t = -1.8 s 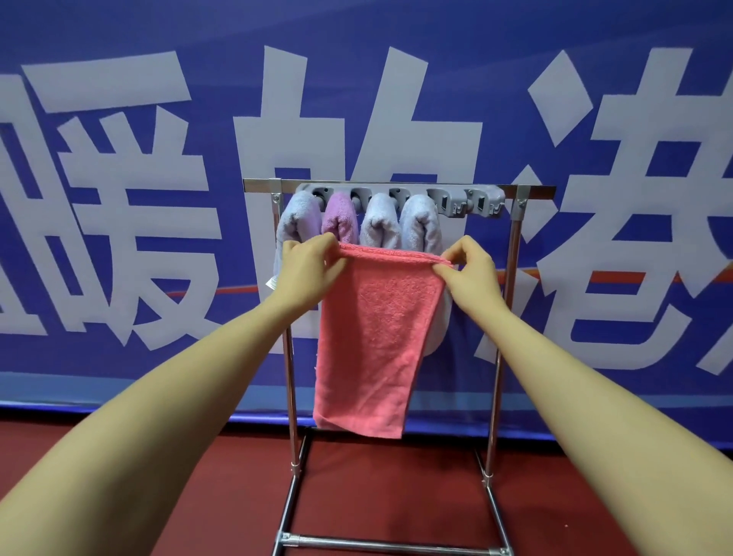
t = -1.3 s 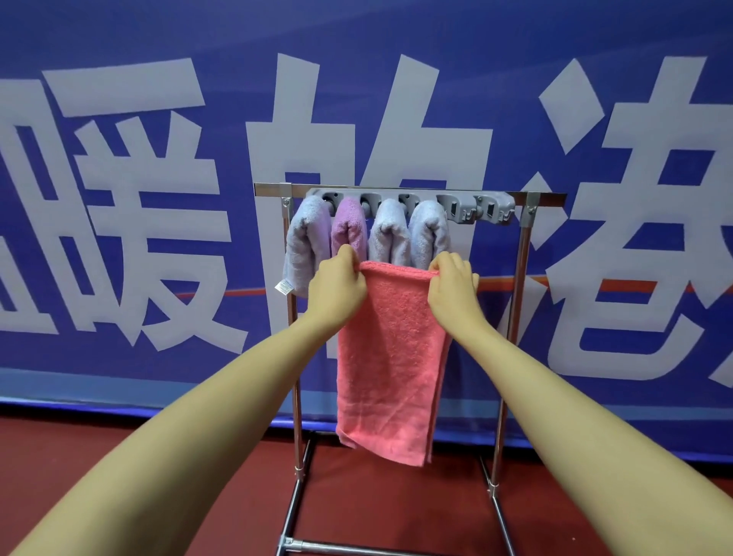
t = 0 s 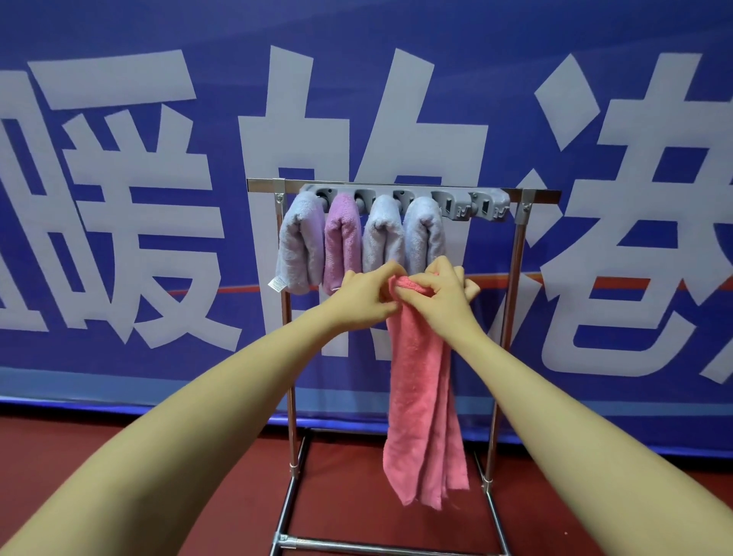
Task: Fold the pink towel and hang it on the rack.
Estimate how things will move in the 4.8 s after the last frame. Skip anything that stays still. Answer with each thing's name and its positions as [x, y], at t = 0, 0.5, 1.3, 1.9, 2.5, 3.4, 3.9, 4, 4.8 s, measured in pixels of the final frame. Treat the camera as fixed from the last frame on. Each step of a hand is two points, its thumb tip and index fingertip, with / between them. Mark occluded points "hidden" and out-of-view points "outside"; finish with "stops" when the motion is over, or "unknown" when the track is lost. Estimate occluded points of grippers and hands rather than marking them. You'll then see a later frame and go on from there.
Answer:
pink towel: [421, 392] [382, 360] [387, 382] [403, 362] [403, 318] [362, 322] [400, 272] [404, 273] [472, 223]
left hand: [398, 302]/[401, 285] [385, 296]/[385, 284] [386, 305]/[382, 295] [388, 277]/[363, 252] [393, 295]/[385, 298] [355, 294]/[365, 265] [372, 272]/[365, 265] [369, 270]/[367, 260] [435, 224]/[441, 210]
right hand: [392, 280]/[393, 286] [424, 293]/[413, 286] [422, 299]/[419, 298] [412, 250]/[406, 247] [464, 230]/[459, 225] [394, 284]/[394, 266] [446, 275]/[435, 252] [449, 284]/[437, 260] [475, 230]/[493, 223]

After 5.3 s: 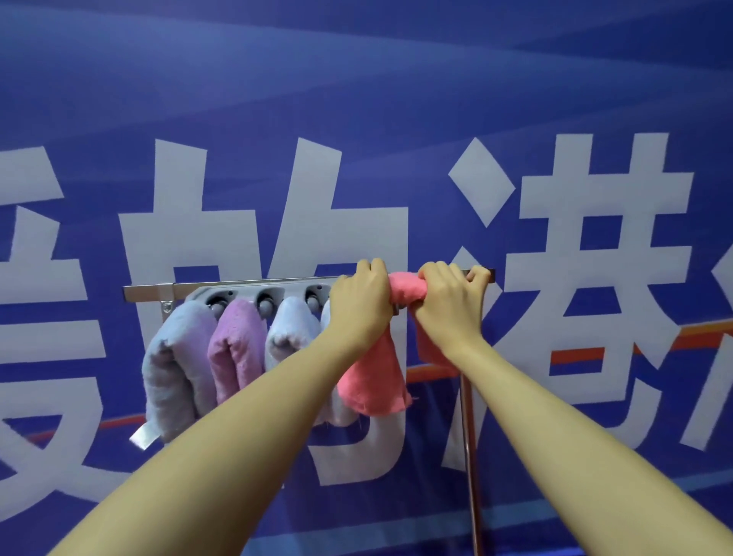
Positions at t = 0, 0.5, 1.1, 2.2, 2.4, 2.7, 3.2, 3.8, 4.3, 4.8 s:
pink towel: [405, 290] [403, 323] [387, 354] [397, 348] [397, 347] [400, 348] [412, 344] [409, 345] [403, 347] [393, 348]
left hand: [377, 290]/[373, 274] [366, 326]/[382, 316] [379, 339]/[380, 306] [355, 344]/[364, 340] [354, 343]/[365, 333] [366, 364]/[360, 353] [389, 391]/[396, 380] [373, 419]/[376, 394] [364, 376]/[365, 364] [355, 334]/[352, 311]
right hand: [429, 295]/[426, 286] [415, 324]/[415, 311] [406, 332]/[402, 312] [392, 359]/[408, 326] [384, 356]/[402, 332] [409, 354]/[412, 342] [435, 336]/[430, 321] [435, 337]/[433, 320] [416, 359]/[424, 325] [407, 351]/[411, 322]

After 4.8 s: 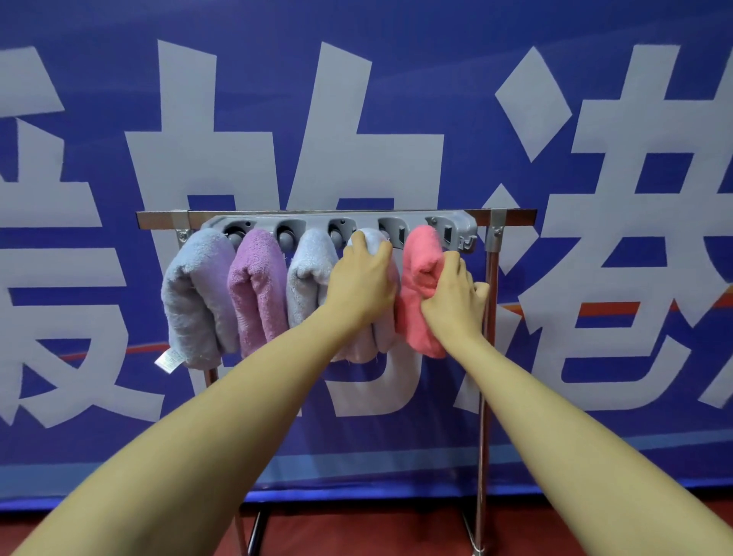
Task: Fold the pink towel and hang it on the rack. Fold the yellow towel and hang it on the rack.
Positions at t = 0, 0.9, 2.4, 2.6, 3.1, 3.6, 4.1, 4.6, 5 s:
left hand: [382, 270]/[380, 246] [343, 385]/[342, 364] outside outside outside [276, 540]/[269, 544] [261, 400]/[255, 433] [227, 367]/[222, 390] [204, 339]/[210, 355]
right hand: [435, 292]/[443, 262] [417, 360]/[419, 344] outside outside outside [330, 533]/[324, 526] [317, 490]/[339, 478] [253, 522]/[275, 498] [306, 406]/[299, 426]

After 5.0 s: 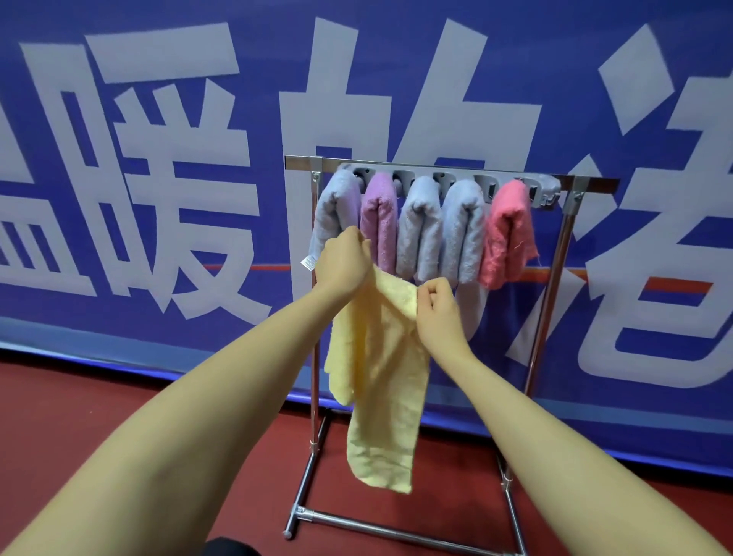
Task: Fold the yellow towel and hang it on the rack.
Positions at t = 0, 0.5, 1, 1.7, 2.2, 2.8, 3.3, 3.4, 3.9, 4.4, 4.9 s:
yellow towel: [381, 369] [404, 393] [386, 386] [422, 373] [387, 377] [386, 400] [388, 371] [394, 370] [393, 379] [388, 400] [396, 374]
left hand: [361, 236]/[360, 248] [371, 244]/[378, 241] [380, 335]/[376, 336] [349, 324]/[361, 322] [362, 290]/[361, 303] [377, 298]/[377, 305] [360, 301]/[360, 303] [344, 300]/[342, 304] [346, 283]/[343, 287] [331, 285]/[333, 281] [304, 294]/[328, 279]
right hand: [422, 288]/[418, 298] [405, 295]/[404, 294] [403, 263]/[411, 276] [463, 295]/[465, 286] [475, 313]/[461, 313] [446, 308]/[419, 305] [420, 285]/[415, 290] [425, 283]/[420, 289] [457, 303]/[450, 286] [460, 292]/[451, 297] [495, 293]/[484, 272]

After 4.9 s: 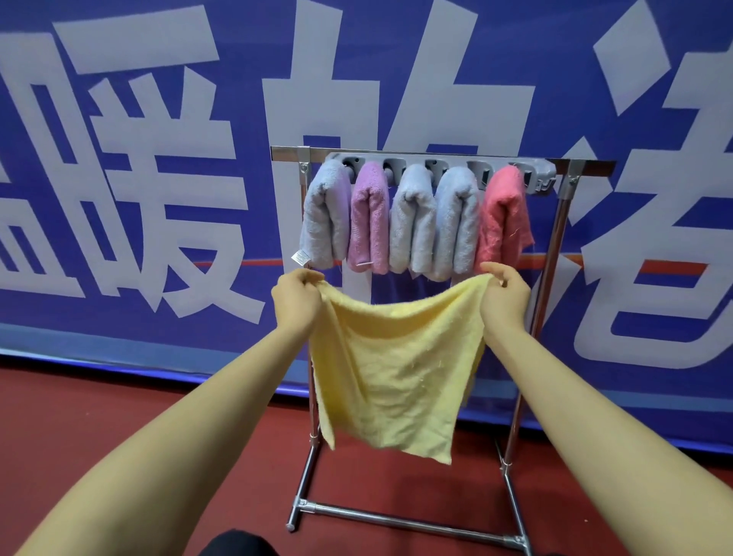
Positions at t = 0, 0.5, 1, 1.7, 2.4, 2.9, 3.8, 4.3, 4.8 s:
yellow towel: [393, 369] [391, 362] [398, 364] [394, 332] [385, 338] [391, 332] [390, 344] [390, 353] [393, 367]
left hand: [295, 291]/[320, 275] [287, 284]/[298, 260] [298, 296]/[299, 294] [289, 258]/[294, 254] [297, 260]/[302, 253] [286, 253]/[293, 262] [288, 257]/[291, 265] [314, 254]/[315, 269] [397, 263]/[398, 253]
right hand: [491, 284]/[480, 262] [509, 273]/[493, 262] [482, 284]/[482, 264] [511, 253]/[500, 251] [501, 263]/[493, 258] [513, 258]/[501, 264] [515, 267]/[497, 270] [486, 268]/[464, 262] [413, 274]/[406, 272]

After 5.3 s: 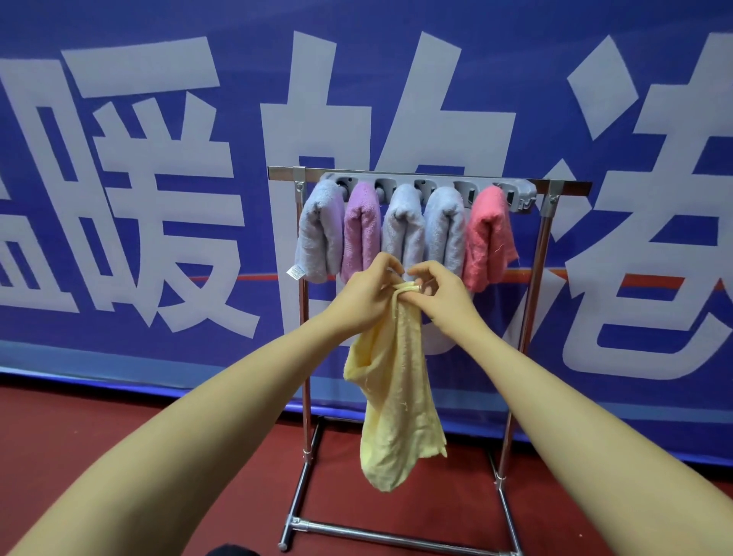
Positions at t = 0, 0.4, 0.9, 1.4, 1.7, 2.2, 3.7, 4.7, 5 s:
yellow towel: [396, 384] [392, 364] [396, 360] [371, 363] [388, 360] [391, 361] [392, 410] [399, 389] [395, 354]
left hand: [392, 287]/[399, 275] [396, 315]/[384, 311] [359, 294]/[336, 299] [341, 272]/[342, 272] [335, 272]/[339, 275] [380, 299]/[385, 262] [389, 311]/[394, 308] [379, 300]/[370, 304] [383, 291]/[373, 270]
right hand: [400, 295]/[406, 279] [411, 268]/[417, 272] [434, 280]/[442, 285] [431, 288]/[412, 277] [416, 281]/[412, 268] [389, 276]/[388, 278] [419, 320]/[395, 297] [410, 296]/[408, 294] [408, 266]/[405, 265]

